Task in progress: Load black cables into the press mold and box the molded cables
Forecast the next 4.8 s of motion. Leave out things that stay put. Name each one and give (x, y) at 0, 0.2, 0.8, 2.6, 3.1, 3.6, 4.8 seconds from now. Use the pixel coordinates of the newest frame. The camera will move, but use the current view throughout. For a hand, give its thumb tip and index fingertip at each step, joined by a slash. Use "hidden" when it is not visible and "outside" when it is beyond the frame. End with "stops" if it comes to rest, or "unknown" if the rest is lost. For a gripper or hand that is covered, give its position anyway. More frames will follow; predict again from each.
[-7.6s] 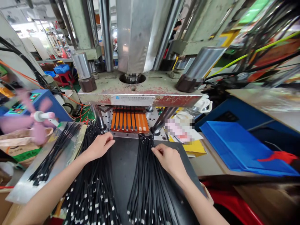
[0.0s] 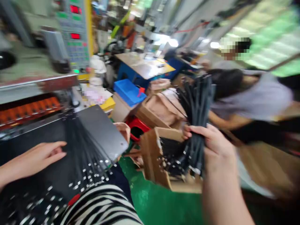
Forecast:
thick bundle of black cables: (197, 125) (125, 124) (90, 147) hidden hidden hidden hidden
small bunch of black cables: (28, 111) (28, 111) (28, 111) (28, 111) (36, 120) (34, 123) outside
right hand: (186, 129)/(188, 128) (107, 129)/(111, 125) (84, 141)/(91, 128) (35, 89)/(37, 82) (45, 100)/(46, 95) (35, 103)/(37, 106) (114, 121)/(116, 122)

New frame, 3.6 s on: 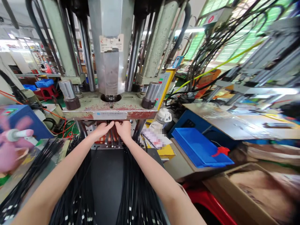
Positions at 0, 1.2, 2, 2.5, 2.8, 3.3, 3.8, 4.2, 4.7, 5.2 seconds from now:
small bunch of black cables: (113, 134) (37, 160) hidden hidden hidden hidden hidden hidden hidden hidden
black cable: hidden hidden hidden (67, 172) hidden (71, 138) (92, 132) (96, 133) (92, 132) (92, 132)
black cable: hidden hidden (129, 172) (112, 167) (81, 166) (76, 138) (95, 131) (100, 132) (96, 132) (96, 132)
black cable: hidden hidden hidden hidden (115, 198) (115, 198) (115, 198) (115, 198) (115, 198) (114, 189)
left hand: (114, 123)/(113, 126) (40, 160)/(44, 157) (93, 155)/(91, 153) (101, 151)/(100, 155) (113, 142)/(112, 146) (103, 127)/(103, 124) (99, 147)/(104, 141) (105, 134)/(106, 128) (98, 134)/(98, 131) (94, 143)/(94, 145)
right hand: (116, 120)/(115, 122) (178, 171)/(179, 174) (137, 156)/(141, 159) (122, 160)/(120, 165) (114, 151)/(111, 155) (100, 138)/(103, 141) (102, 133)/(101, 134) (107, 128)/(106, 128) (105, 158)/(109, 160) (107, 165)/(109, 170)

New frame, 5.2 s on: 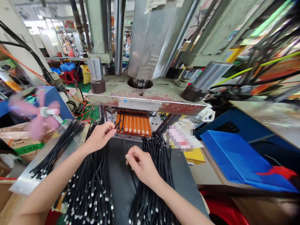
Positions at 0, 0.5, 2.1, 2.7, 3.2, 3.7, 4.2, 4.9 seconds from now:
black cable: (135, 181) (139, 144) (130, 124) (131, 120) stops
black cable: (103, 147) (131, 148) (126, 124) (127, 120) stops
black cable: hidden hidden hidden (100, 152) (138, 146) (146, 122) (136, 120) (135, 125)
black cable: hidden hidden hidden (157, 166) (143, 158) (148, 123) (140, 120) (139, 126)
left hand: (115, 131)/(115, 133) (147, 138)/(139, 138) (133, 112)/(134, 111) (107, 131)/(106, 134) (147, 125)/(146, 131) (163, 102)/(163, 108) (134, 137)/(139, 132) unknown
right hand: (127, 156)/(128, 160) (137, 139)/(135, 143) (130, 119)/(132, 121) (156, 147)/(157, 152) (144, 139)/(140, 143) (135, 135)/(136, 139) (137, 118)/(136, 120) (139, 122)/(140, 122)

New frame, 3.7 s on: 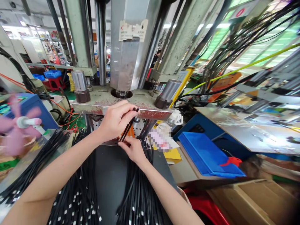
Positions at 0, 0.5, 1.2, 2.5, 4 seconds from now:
black cable: (127, 128) (121, 126) (121, 131) hidden (121, 127)
black cable: hidden hidden hidden (129, 146) (129, 128)
black cable: hidden hidden hidden (136, 145) (132, 130)
left hand: (137, 111)/(138, 116) (119, 143)/(124, 138) unknown
right hand: (120, 141)/(122, 144) (122, 125)/(121, 126) (124, 129)/(126, 128) (136, 141)/(135, 143) (131, 127)/(129, 130)

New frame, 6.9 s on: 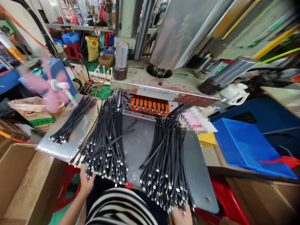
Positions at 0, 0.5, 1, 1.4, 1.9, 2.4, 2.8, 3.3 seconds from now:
black cable: hidden hidden hidden hidden hidden (97, 120) (109, 119) (175, 122)
black cable: hidden hidden hidden hidden hidden (174, 152) (178, 143) (183, 131)
left hand: (93, 169)/(90, 166) (91, 171)/(91, 164) (81, 182)/(78, 172) (90, 170)/(92, 160) (101, 111)/(96, 110) (103, 104)/(100, 108) (123, 106)/(123, 102) (192, 109)/(183, 112)

